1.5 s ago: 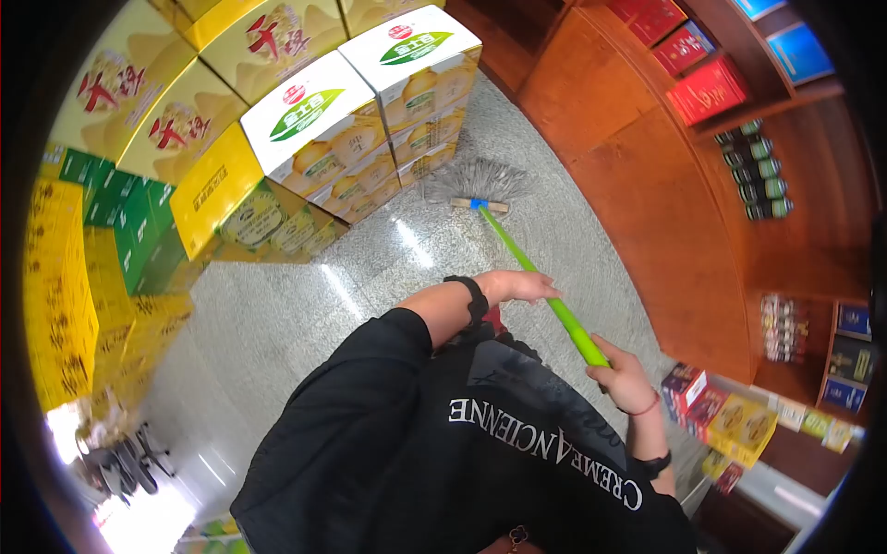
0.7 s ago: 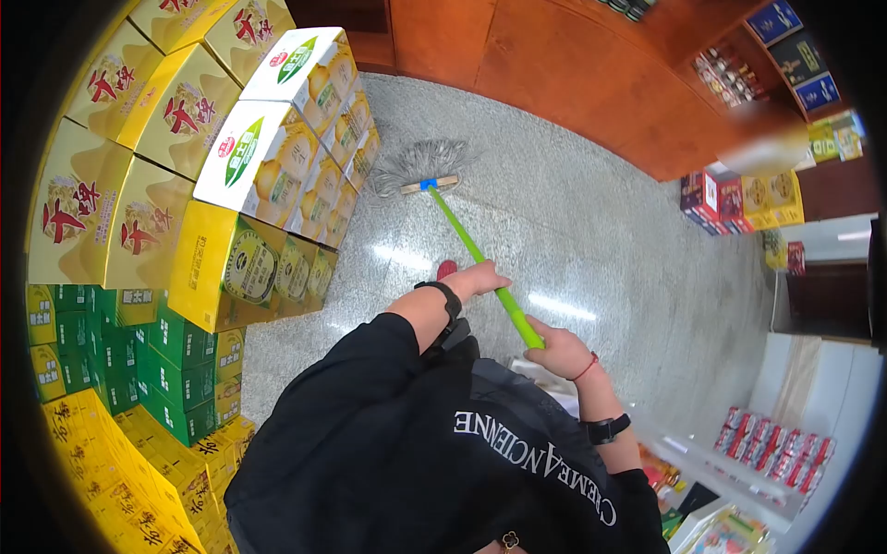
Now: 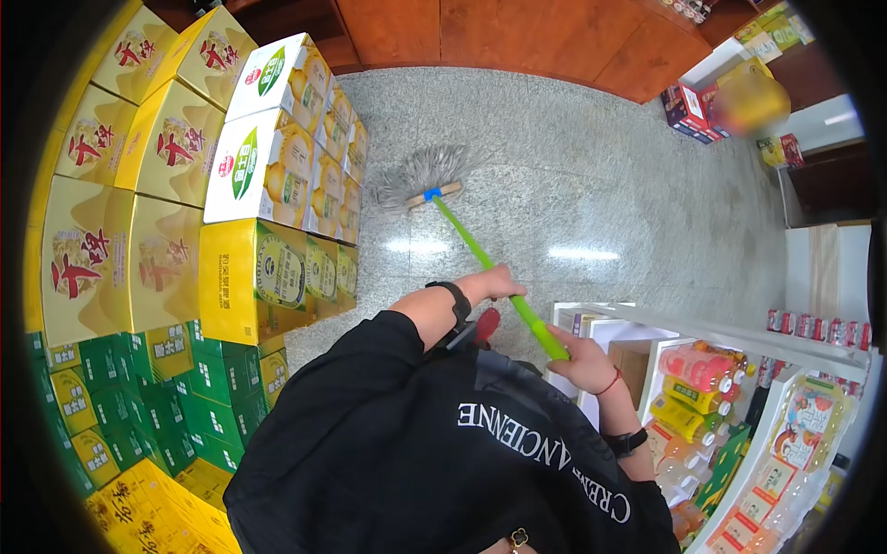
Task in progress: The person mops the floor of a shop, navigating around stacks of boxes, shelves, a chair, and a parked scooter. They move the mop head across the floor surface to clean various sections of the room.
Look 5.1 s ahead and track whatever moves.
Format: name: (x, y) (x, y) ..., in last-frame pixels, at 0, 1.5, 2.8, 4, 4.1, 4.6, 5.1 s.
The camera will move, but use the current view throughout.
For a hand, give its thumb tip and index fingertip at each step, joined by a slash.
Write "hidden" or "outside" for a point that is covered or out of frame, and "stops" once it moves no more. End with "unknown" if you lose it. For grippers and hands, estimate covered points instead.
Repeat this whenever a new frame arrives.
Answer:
string mop with green handle: (462, 231) (414, 432) (411, 458) (327, 509) (327, 509) (373, 544) outside
left hand: (524, 292)/(503, 292) (467, 470)/(451, 459) (455, 473)/(443, 460) (368, 502)/(366, 501) (368, 502)/(365, 502) (419, 539)/(415, 537) outside
right hand: (549, 365)/(549, 327) outside/(475, 533) outside/(458, 533) outside/(384, 553) outside/(384, 552) outside outside

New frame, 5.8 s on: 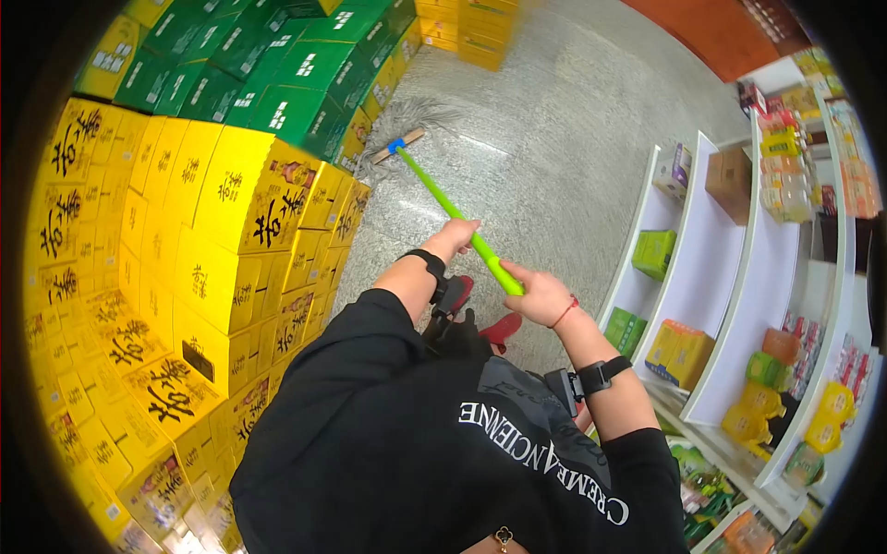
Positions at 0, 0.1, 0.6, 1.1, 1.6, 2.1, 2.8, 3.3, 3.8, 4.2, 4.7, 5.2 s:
string mop with green handle: (431, 187) (435, 193) (500, 310) (577, 384) (630, 307) (655, 316) (592, 456) (600, 439) (622, 397) (598, 428) (536, 502) (535, 497)
left hand: (482, 223)/(474, 239) (481, 230)/(472, 246) (546, 353)/(531, 358) (577, 426)/(563, 427) (623, 351)/(611, 355) (630, 363)/(617, 364) (570, 496)/(560, 481) (578, 475)/(565, 468) (599, 427)/(588, 424) (578, 458)/(568, 454) (529, 533)/(520, 524) (533, 521)/(521, 516)
right hand: (511, 302)/(507, 265) (507, 314)/(506, 277) (561, 444)/(568, 418) (564, 505)/(576, 485) (629, 431)/(636, 413) (634, 431)/(644, 414) (554, 551)/(565, 537) (562, 536)/(574, 521) (581, 490)/(595, 472) (561, 520)/(574, 503) outside outside

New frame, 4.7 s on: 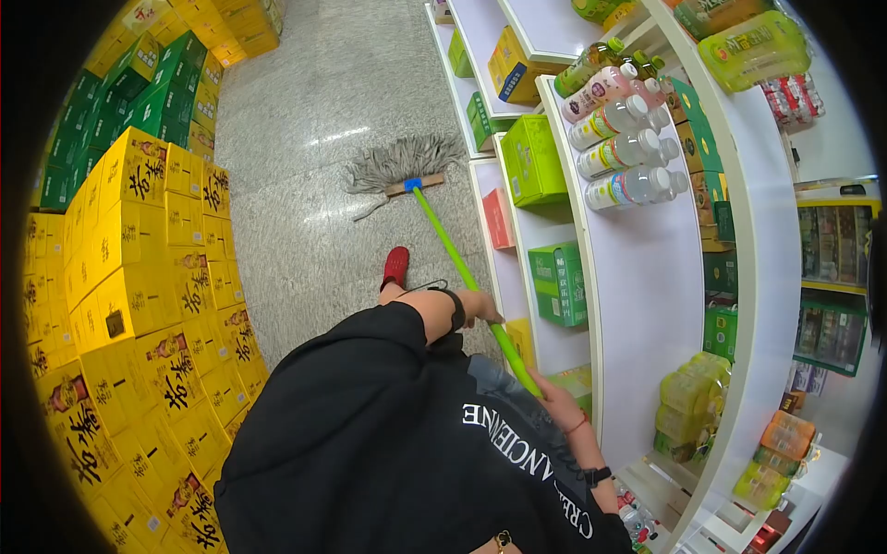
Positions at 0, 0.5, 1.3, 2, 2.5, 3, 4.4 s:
string mop with green handle: (445, 240) (434, 230) (434, 179) (469, 316) (391, 269) (270, 254) (247, 328)
left hand: (503, 317)/(485, 317) (492, 296)/(475, 303) (476, 242)/(463, 252) (517, 371)/(503, 376) (451, 323)/(441, 325) (340, 273)/(333, 286) (317, 336)/(308, 333)
right hand: (528, 395)/(530, 365) (516, 381)/(520, 356) (492, 313)/(498, 288) (530, 456)/(537, 429) (458, 413)/(464, 381) (352, 343)/(351, 313) (334, 409)/(325, 382)

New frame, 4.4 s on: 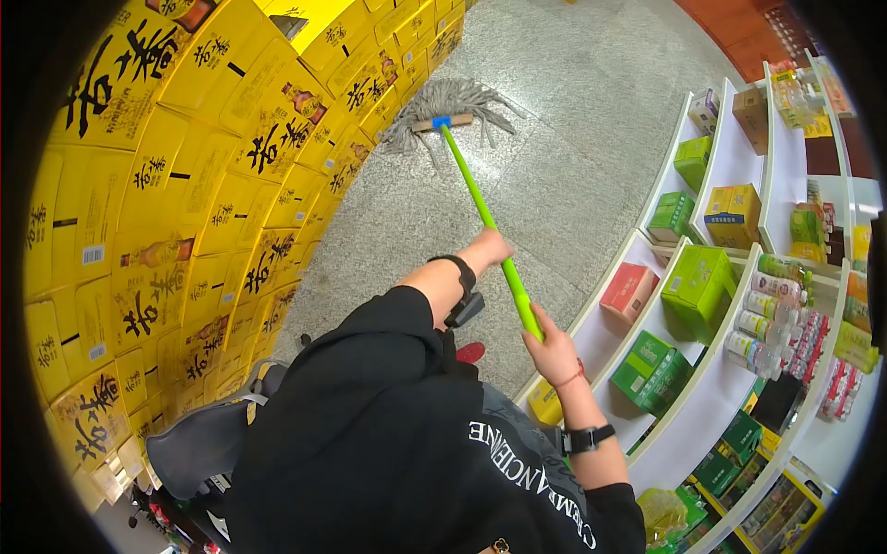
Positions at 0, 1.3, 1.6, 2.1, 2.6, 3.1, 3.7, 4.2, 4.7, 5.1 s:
string mop with green handle: (470, 181) (428, 394) (409, 382) (368, 341) (391, 421) (427, 473) (420, 398) (451, 455) (461, 512) (479, 492)
left hand: (512, 253)/(493, 240) (510, 427)/(500, 420) (496, 414)/(488, 409) (434, 379)/(428, 382) (443, 439)/(438, 439) (471, 487)/(462, 485) (455, 408)/(446, 404) (469, 471)/(459, 459) (468, 527)/(457, 522) (478, 508)/(471, 499)
right hand: (527, 336)/(537, 306) (542, 508)/(539, 483) (524, 501)/(522, 476) (447, 477)/(449, 452) (449, 524)/(454, 505) outside/(484, 539) (466, 504)/(474, 486) (453, 548)/(466, 534) outside outside/(465, 553)

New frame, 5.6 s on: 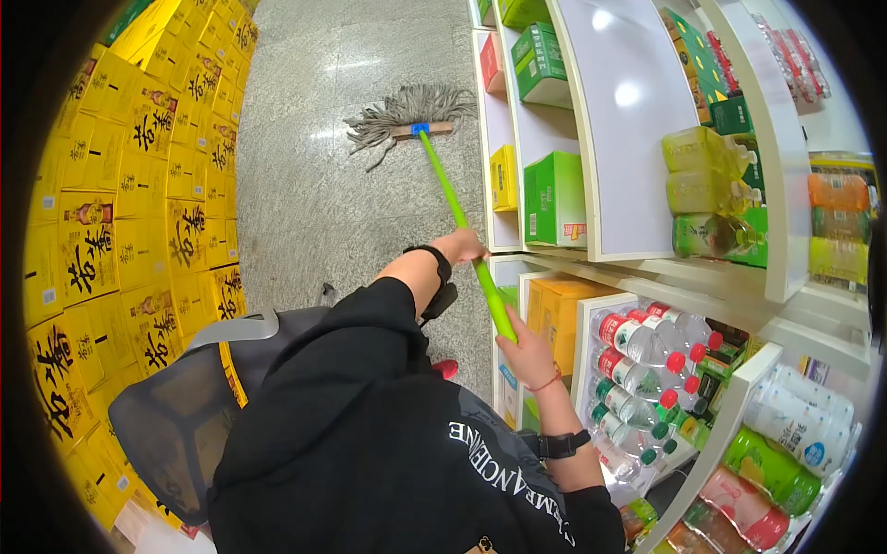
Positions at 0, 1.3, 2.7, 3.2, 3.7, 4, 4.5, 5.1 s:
string mop with green handle: (446, 187) (475, 333) (480, 466) (464, 410) (453, 385) (448, 420) (459, 505) (445, 493)
left hand: (489, 255)/(471, 257) (512, 386)/(497, 382) (517, 489)/(501, 482) (498, 434)/(487, 429) (484, 415)/(469, 404) (481, 446)/(465, 434) (497, 517)/(484, 511) (483, 508)/(470, 500)
right hand: (500, 339)/(512, 305) (515, 464)/(524, 439) (522, 553)/(529, 538) (504, 514)/(511, 494) (485, 495)/(495, 471) (483, 518)/(491, 496) outside/(504, 553) outside/(489, 551)

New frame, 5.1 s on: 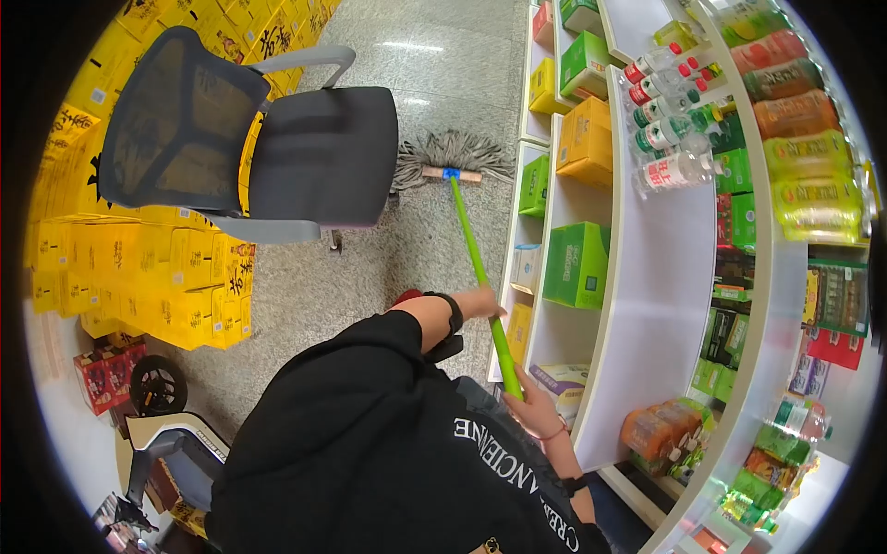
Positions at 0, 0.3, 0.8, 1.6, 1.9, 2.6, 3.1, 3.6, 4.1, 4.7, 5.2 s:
string mop with green handle: (468, 233) (466, 177) (463, 213) (477, 407) (475, 383) (472, 346) (444, 452) (373, 465) (280, 405) (316, 476) (319, 514)
left hand: (503, 318)/(484, 310) (490, 239)/(473, 228) (491, 287)/(471, 265) (505, 460)/(490, 450) (498, 435)/(486, 428) (494, 408)/(476, 376) (487, 493)/(477, 471) (438, 475)/(431, 466) (339, 417)/(330, 405) (387, 484)/(371, 466) (388, 510)/(377, 501)
right hand: (504, 399)/(516, 371) (484, 305)/(496, 281) (487, 369)/(500, 342) (501, 530)/(511, 509) (490, 509)/(502, 487) (485, 475)/(496, 450) (504, 550)/(503, 534) outside/(474, 535) (364, 490)/(364, 466) (420, 547)/(409, 528) outside/(406, 552)

